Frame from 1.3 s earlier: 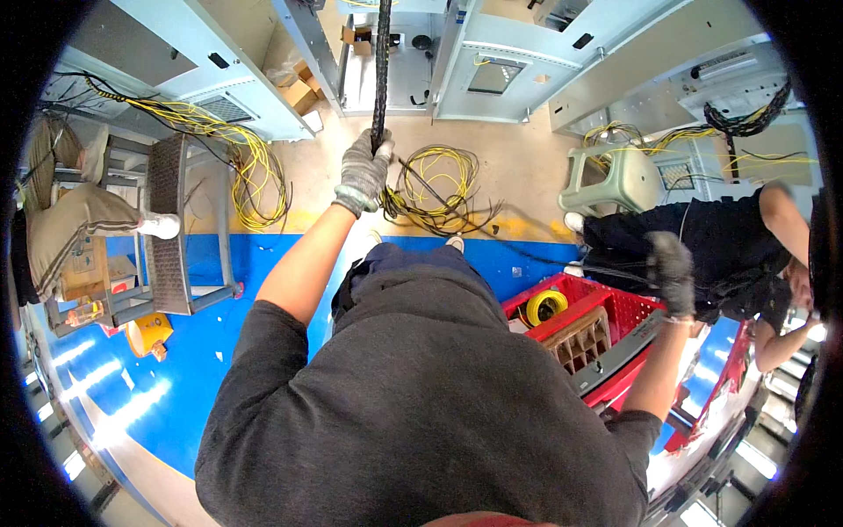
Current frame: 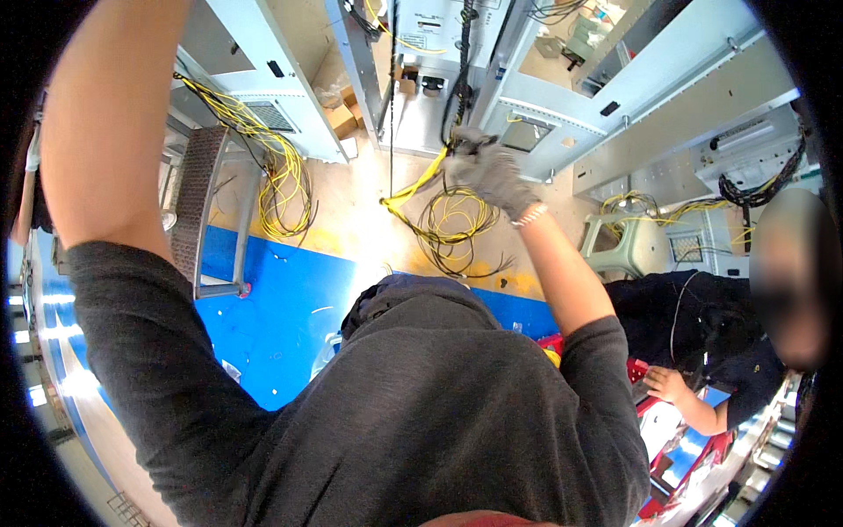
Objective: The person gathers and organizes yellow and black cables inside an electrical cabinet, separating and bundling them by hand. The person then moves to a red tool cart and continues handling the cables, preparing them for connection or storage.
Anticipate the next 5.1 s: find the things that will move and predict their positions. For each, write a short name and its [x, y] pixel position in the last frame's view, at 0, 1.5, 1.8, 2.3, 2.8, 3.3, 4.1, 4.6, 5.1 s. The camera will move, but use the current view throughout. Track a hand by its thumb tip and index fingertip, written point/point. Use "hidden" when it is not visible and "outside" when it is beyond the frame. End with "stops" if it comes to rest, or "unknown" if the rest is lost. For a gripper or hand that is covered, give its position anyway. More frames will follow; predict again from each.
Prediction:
black and yellow cable bundle: [454, 132] [502, 156] [444, 136] [461, 119] [507, 95] [510, 129] [465, 129] [484, 134] [527, 151]
black spiral cable wrap: [393, 99] [653, 118] [534, 189] [515, 118] [569, 118] [585, 150] [535, 126] [542, 142] [558, 166]
right hand: [446, 161]/[453, 148] [759, 70]/[736, 73] [493, 144]/[461, 162] [468, 93]/[463, 108] [566, 75]/[554, 85] [572, 115]/[564, 119] [496, 102]/[493, 115] [494, 122]/[488, 138] [545, 139]/[542, 150]

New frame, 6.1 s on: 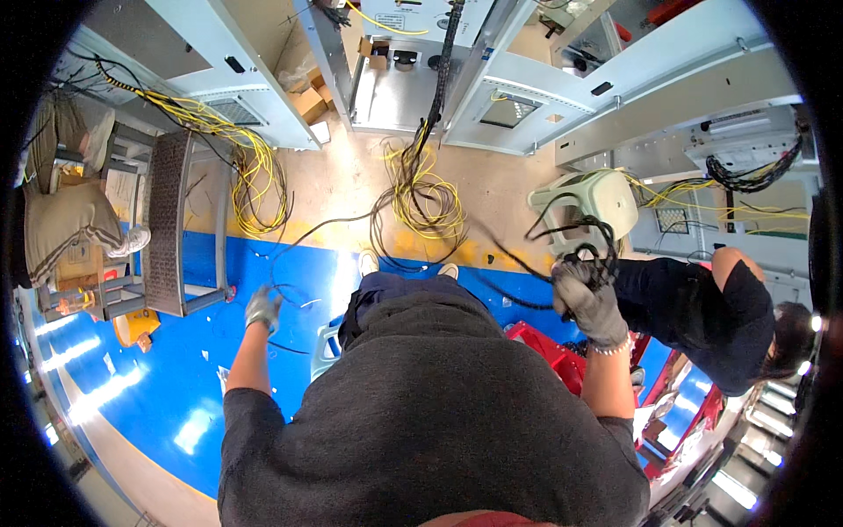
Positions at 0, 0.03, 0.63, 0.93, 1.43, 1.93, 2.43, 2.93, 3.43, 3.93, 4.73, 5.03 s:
black and yellow cable bundle: [421, 145] [421, 145] [421, 145] [421, 145] [421, 145] [421, 145] [463, 65] [500, 80] [503, 141] [486, 164] [500, 181] [509, 185]
black spiral cable wrap: [586, 250] [590, 261] [570, 278] [554, 295] [454, 289] [372, 214] [396, 191] [396, 191] [429, 215] [413, 233] [436, 216] [434, 209]
left hand: [279, 301]/[266, 290] [292, 281]/[278, 265] [444, 213]/[458, 195] [263, 217]/[263, 207] [185, 440]/[181, 446] [285, 265]/[279, 257] [456, 77]/[438, 57] [477, 100]/[474, 105] [484, 172]/[484, 165] [474, 189]/[471, 186] [480, 192]/[467, 194] [474, 185]/[481, 184]
right hand: [558, 275]/[559, 297] [563, 287]/[564, 307] [701, 343]/[687, 327] [707, 308]/[697, 293] [517, 240]/[508, 248] [416, 242]/[426, 225] [514, 273]/[516, 270] [509, 178]/[508, 166] [463, 185]/[460, 191] [450, 230]/[453, 230] [450, 213]/[460, 208] [462, 201]/[461, 203]

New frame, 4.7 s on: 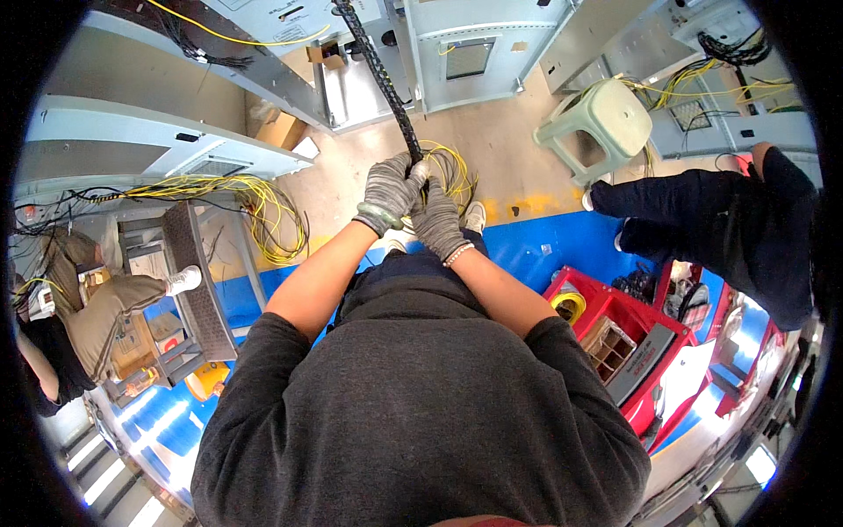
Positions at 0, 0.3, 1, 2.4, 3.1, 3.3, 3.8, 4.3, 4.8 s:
black and yellow cable bundle: [415, 155] [422, 158] [360, 149] [405, 190] [410, 170] [411, 170] [415, 164] [408, 163] [297, 146]
black spiral cable wrap: [424, 194] [419, 188] [448, 189] [409, 205] [417, 175] [418, 176] [428, 186] [447, 201] [500, 210]
left hand: [426, 165]/[417, 172] [412, 164]/[425, 156] [372, 153]/[370, 159] [393, 197]/[403, 189] [403, 191]/[404, 184] [405, 189]/[404, 182] [418, 195]/[420, 196] [414, 171]/[417, 166] [307, 145]/[305, 148]
right hand: [414, 195]/[426, 185] [424, 178]/[424, 179] [554, 246]/[557, 236] [403, 207]/[419, 201] [415, 194]/[413, 182] [411, 197]/[412, 180] [409, 187]/[420, 173] [418, 171]/[422, 167] [717, 351]/[717, 347]

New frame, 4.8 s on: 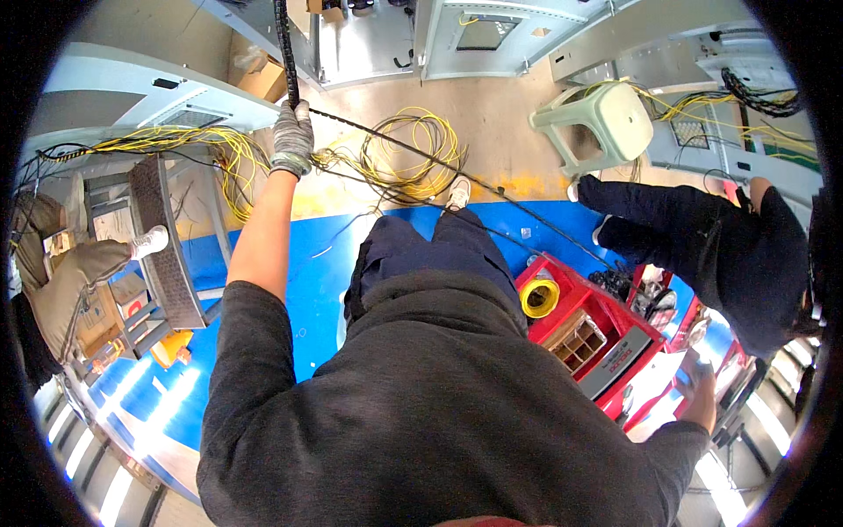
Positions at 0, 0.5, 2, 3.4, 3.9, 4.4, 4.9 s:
black and yellow cable bundle: [294, 103] [390, 131] [382, 128] [428, 161] [396, 146] [330, 124] [423, 162]
black spiral cable wrap: [494, 191] [478, 211] [436, 180] [423, 177] [440, 197] [495, 219] [420, 177]
left hand: [304, 103]/[300, 106] [401, 145]/[404, 141] [392, 139]/[393, 139] [424, 179]/[429, 166] [407, 154]/[405, 154] [341, 131]/[340, 128] [418, 176]/[422, 159]
right hand: [691, 359]/[691, 356] [539, 244]/[539, 225] [490, 261]/[490, 248] [431, 192]/[440, 184] [459, 252]/[459, 234] [691, 347]/[696, 341] [415, 202]/[422, 192]

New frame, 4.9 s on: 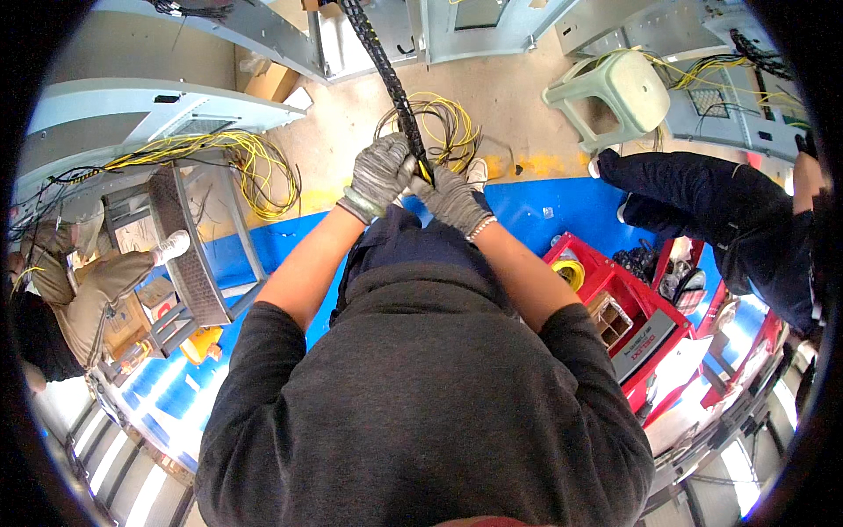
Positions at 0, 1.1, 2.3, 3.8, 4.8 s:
black and yellow cable bundle: [416, 145] [337, 126] [425, 143] [430, 156] [358, 128]
black spiral cable wrap: [412, 161] [519, 183] [432, 164] [428, 169] [490, 183]
left hand: [411, 159]/[413, 143] [346, 134]/[346, 136] [431, 158]/[436, 148] [422, 165]/[420, 150] [372, 137]/[366, 136]
right hand: [411, 187]/[421, 176] [688, 283]/[693, 279] [425, 166]/[426, 160] [429, 188]/[436, 176] [582, 249]/[581, 240]

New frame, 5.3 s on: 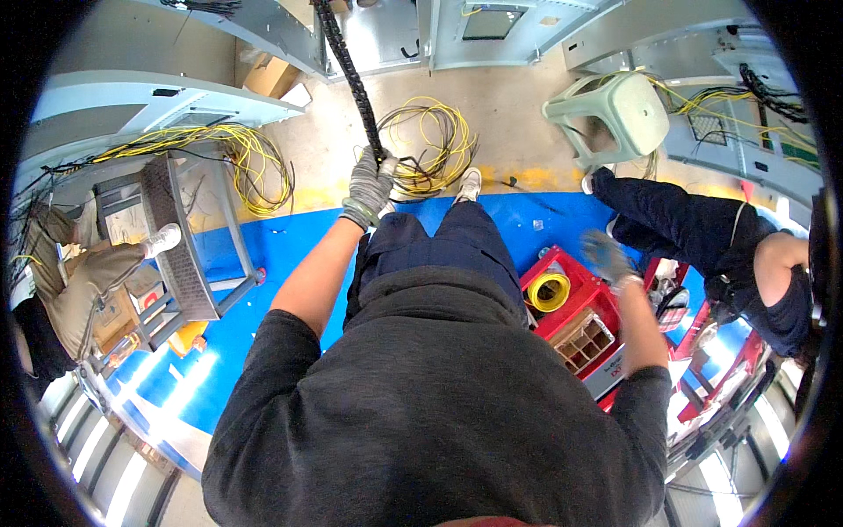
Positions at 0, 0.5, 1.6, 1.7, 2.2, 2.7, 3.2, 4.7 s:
black and yellow cable bundle: [375, 145] [395, 169] [420, 177] [420, 174] [406, 70] outside hidden hidden
black spiral cable wrap: [507, 186] [407, 189] [416, 189] [416, 188] [436, 143] outside stops
left hand: [391, 159]/[385, 157] [407, 182]/[404, 173] [416, 193]/[415, 185] [419, 193]/[417, 188] [453, 197]/[451, 182] outside unknown
right hand: [595, 253]/[592, 242] [412, 182]/[414, 199] [424, 201]/[430, 194] [425, 199]/[432, 191] [398, 96]/[399, 82] unknown

